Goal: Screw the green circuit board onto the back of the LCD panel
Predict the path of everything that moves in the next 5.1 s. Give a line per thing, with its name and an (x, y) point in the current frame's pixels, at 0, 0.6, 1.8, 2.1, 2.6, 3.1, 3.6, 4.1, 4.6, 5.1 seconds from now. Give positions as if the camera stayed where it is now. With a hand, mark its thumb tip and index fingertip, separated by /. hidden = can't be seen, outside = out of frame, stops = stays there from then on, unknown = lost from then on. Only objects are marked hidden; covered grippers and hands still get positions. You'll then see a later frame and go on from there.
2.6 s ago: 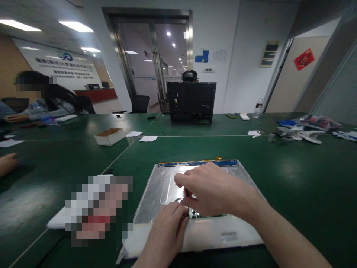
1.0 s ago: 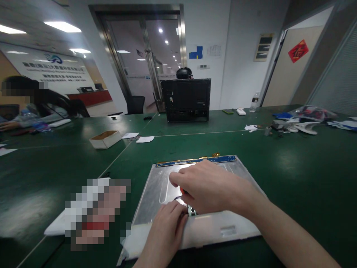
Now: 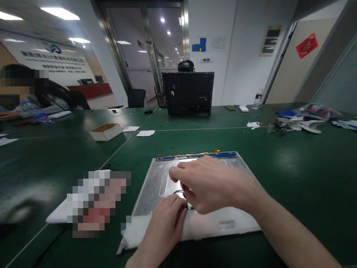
right hand: (186, 197)/(181, 187) (185, 195)/(181, 186) (186, 188)/(182, 181) (189, 188)/(183, 185) (188, 193)/(185, 189) (187, 195)/(183, 187) (187, 196)/(180, 186) (189, 198)/(181, 185) (188, 195)/(183, 185) (186, 195)/(185, 189)

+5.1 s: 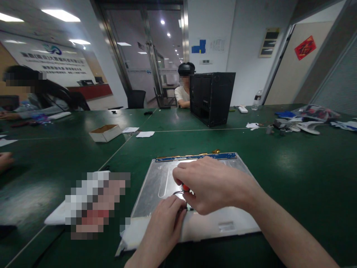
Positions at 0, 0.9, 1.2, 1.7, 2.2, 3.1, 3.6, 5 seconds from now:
right hand: (185, 196)/(184, 190) (182, 187)/(175, 179) (183, 192)/(184, 184) (181, 191)/(181, 184) (178, 190)/(181, 183) (183, 187)/(175, 178) (181, 188)/(177, 180) (179, 188)/(177, 180)

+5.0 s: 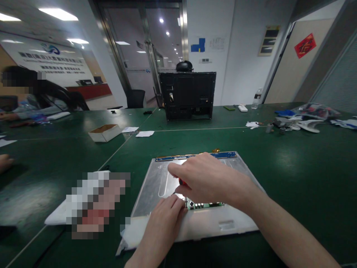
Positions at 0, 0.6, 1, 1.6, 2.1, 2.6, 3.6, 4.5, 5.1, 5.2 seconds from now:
right hand: (178, 187)/(177, 179) (177, 190)/(179, 183) (183, 193)/(182, 187) (183, 188)/(177, 184) (184, 193)/(179, 185) (173, 190)/(183, 183) (183, 193)/(177, 185) (178, 196)/(178, 186) (179, 193)/(180, 187) (174, 193)/(182, 186)

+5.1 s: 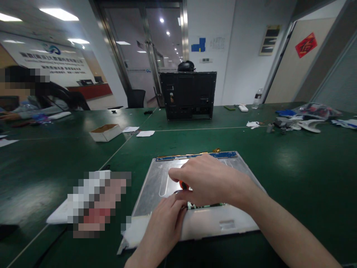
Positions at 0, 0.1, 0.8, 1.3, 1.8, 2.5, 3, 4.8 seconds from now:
left hand: (182, 209)/(189, 208) (183, 209)/(188, 209) (181, 208)/(187, 211) (181, 200)/(185, 208) (183, 199)/(185, 206) (182, 204)/(186, 207) (183, 205)/(182, 208) (184, 207)/(186, 207)
right hand: (179, 193)/(181, 187) (174, 193)/(183, 186) (177, 187)/(180, 181) (173, 187)/(179, 181) (173, 189)/(177, 181) (182, 190)/(178, 182) (182, 190)/(179, 181) (178, 188)/(181, 183)

